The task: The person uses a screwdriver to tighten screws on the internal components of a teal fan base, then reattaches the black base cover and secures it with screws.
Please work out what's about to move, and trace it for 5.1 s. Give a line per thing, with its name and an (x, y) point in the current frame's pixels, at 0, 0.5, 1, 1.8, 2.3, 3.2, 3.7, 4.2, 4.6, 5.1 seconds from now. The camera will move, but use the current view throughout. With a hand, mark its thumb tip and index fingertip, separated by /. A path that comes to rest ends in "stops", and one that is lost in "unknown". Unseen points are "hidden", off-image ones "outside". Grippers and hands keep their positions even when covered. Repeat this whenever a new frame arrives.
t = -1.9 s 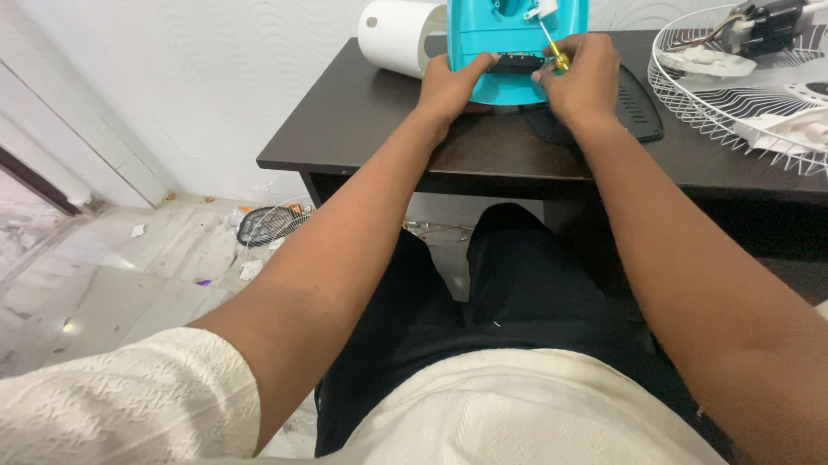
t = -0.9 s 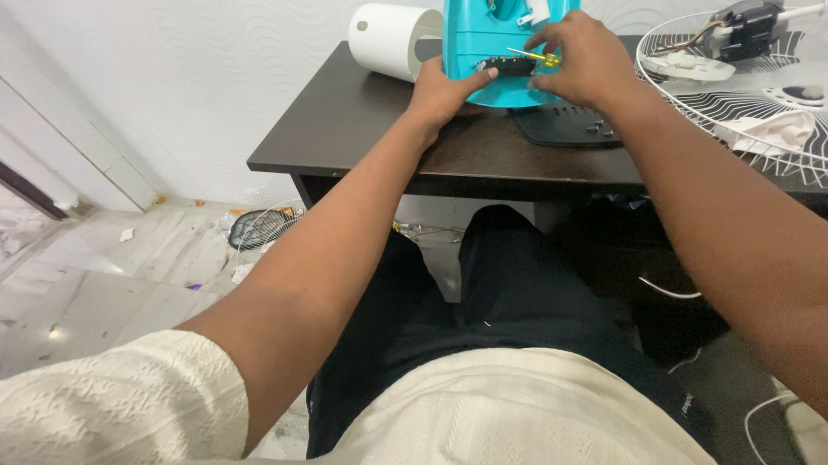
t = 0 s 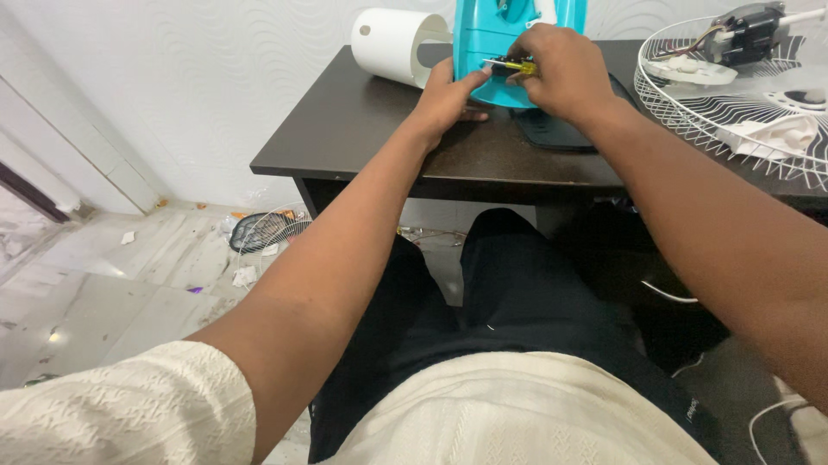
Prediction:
teal fan base: (516, 32) (510, 34) (512, 31) (514, 28) (515, 28) (515, 29) (504, 34) (495, 35) stops
yellow-handled screwdriver: (517, 66) (508, 72) (512, 72) (514, 70) (516, 67) (521, 64) (515, 68) (543, 52) (628, 48) (639, 76)
left hand: (488, 69)/(488, 66) (468, 83)/(441, 7) (486, 81)/(478, 60) (482, 75)/(483, 61) (487, 81)/(481, 64) (491, 86)/(485, 43) (496, 84)/(486, 50) (491, 89)/(482, 66) stops
right hand: (512, 79)/(516, 57) (518, 80)/(506, 57) (514, 81)/(510, 58) (515, 79)/(511, 58) (516, 79)/(513, 56) (509, 77)/(513, 51) (504, 79)/(504, 56) (525, 62)/(532, 30) (612, 59)/(615, 38) (628, 100)/(626, 94)

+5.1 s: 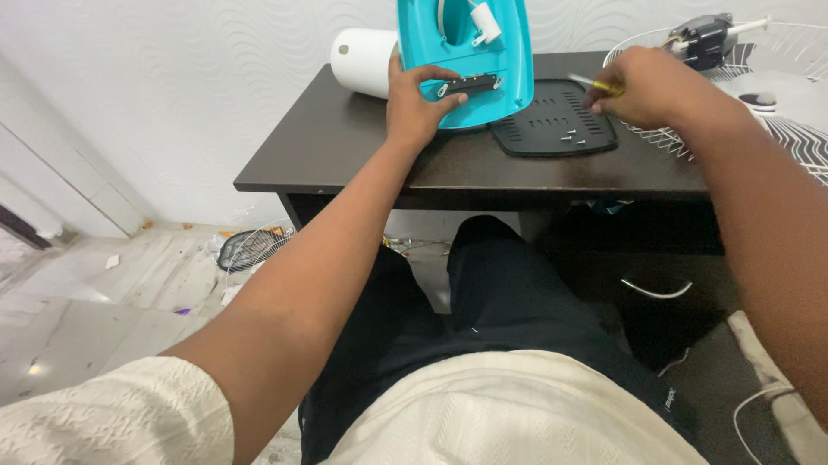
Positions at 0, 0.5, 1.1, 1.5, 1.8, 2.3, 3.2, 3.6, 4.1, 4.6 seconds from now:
yellow-handled screwdriver: (600, 85) (576, 110) (572, 112) (577, 104) (577, 98) (575, 86) (552, 65) (539, 57) (529, 66) (518, 74)
small metal screw: hidden hidden hidden hidden hidden hidden (526, 75) (503, 68) (502, 79) (495, 86)
right hand: (592, 108)/(590, 102) (577, 131)/(577, 118) (578, 130)/(575, 112) (577, 126)/(584, 122) (572, 120)/(586, 117) (559, 104)/(562, 91) (529, 83)/(533, 74) (507, 70)/(513, 63) (506, 80)/(513, 73) (498, 90)/(508, 84)

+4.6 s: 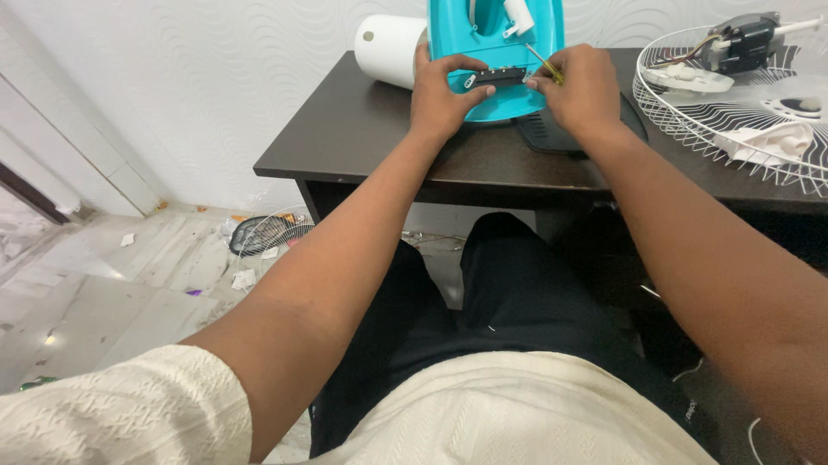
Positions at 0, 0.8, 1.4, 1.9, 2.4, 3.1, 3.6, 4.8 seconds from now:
yellow-handled screwdriver: (550, 68) (543, 63) (540, 66) (537, 68) (537, 67) (542, 70) (541, 70) (573, 84)
right hand: (529, 84)/(538, 79) (529, 80)/(543, 68) (532, 80)/(538, 67) (540, 76)/(540, 69) (529, 73)/(542, 69) (530, 82)/(539, 71) (527, 80)/(537, 71) (564, 102)/(573, 85)

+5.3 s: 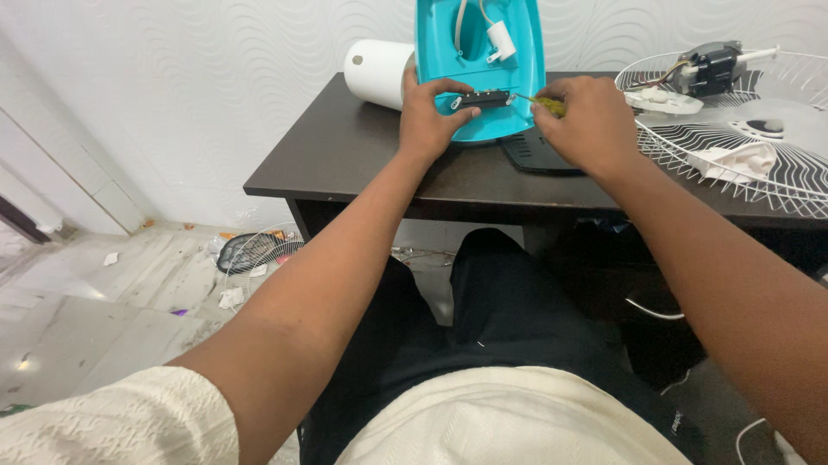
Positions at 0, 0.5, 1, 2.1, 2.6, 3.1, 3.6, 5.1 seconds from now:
right hand: (534, 109)/(540, 97) (537, 110)/(546, 93) (532, 108)/(542, 92) (534, 99)/(553, 84) (541, 109)/(557, 78) (544, 107)/(560, 76) (544, 103)/(558, 74) (531, 98)/(555, 84)

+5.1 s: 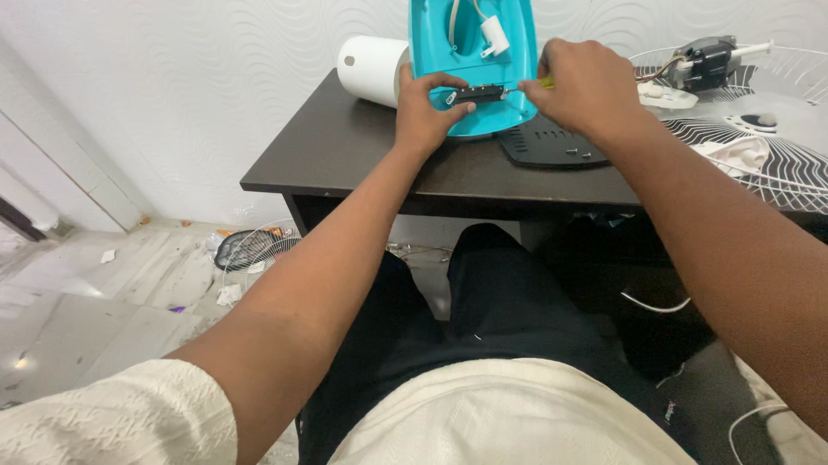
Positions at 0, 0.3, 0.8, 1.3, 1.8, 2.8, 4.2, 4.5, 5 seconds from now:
yellow-handled screwdriver: (542, 83) (544, 80) (540, 81) (537, 79) (537, 79) (540, 85) (536, 85) (538, 85) (576, 97)
right hand: (527, 91)/(551, 77) (534, 89)/(554, 80) (532, 89)/(553, 83) (535, 94)/(542, 75) (533, 91)/(544, 80) (528, 93)/(549, 93) (529, 92)/(542, 86) (531, 91)/(544, 84) (572, 107)/(580, 107)

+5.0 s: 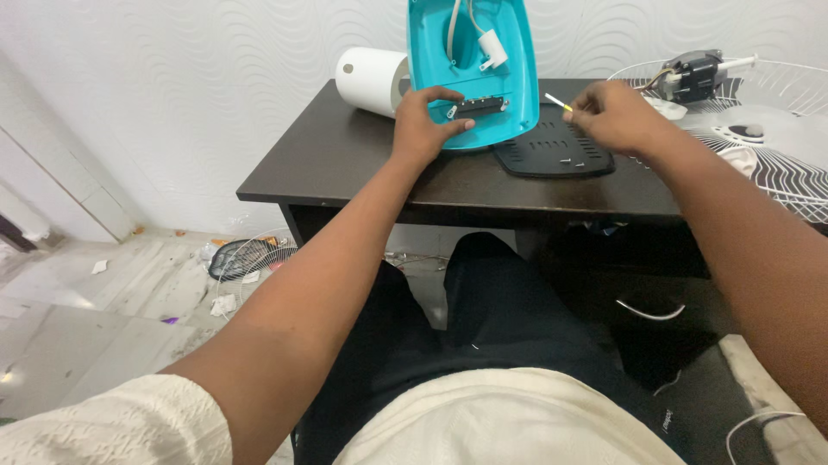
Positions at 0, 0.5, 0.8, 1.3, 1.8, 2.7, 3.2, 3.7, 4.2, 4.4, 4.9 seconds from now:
yellow-handled screwdriver: (568, 108) (566, 144) (566, 147) (564, 150) (578, 136) (491, 104) (489, 106) (491, 128) (480, 138) stops
small metal screw: (565, 161) hidden hidden hidden (564, 158) (459, 109) (459, 115) hidden hidden hidden (462, 155)
left hand: (471, 129)/(459, 101) (471, 131)/(459, 95) (464, 131)/(454, 95) (463, 131)/(452, 92) (465, 131)/(453, 91) (442, 114)/(456, 88) (441, 119)/(456, 84) stops
right hand: (564, 119)/(573, 119) (566, 162)/(571, 143) (564, 160)/(566, 146) (561, 164)/(566, 147) (574, 162)/(571, 150) (461, 112)/(469, 105) (465, 118)/(470, 109) (489, 141)/(479, 132) (475, 154)/(476, 140) (464, 157)/(473, 143) (463, 157)/(468, 142)

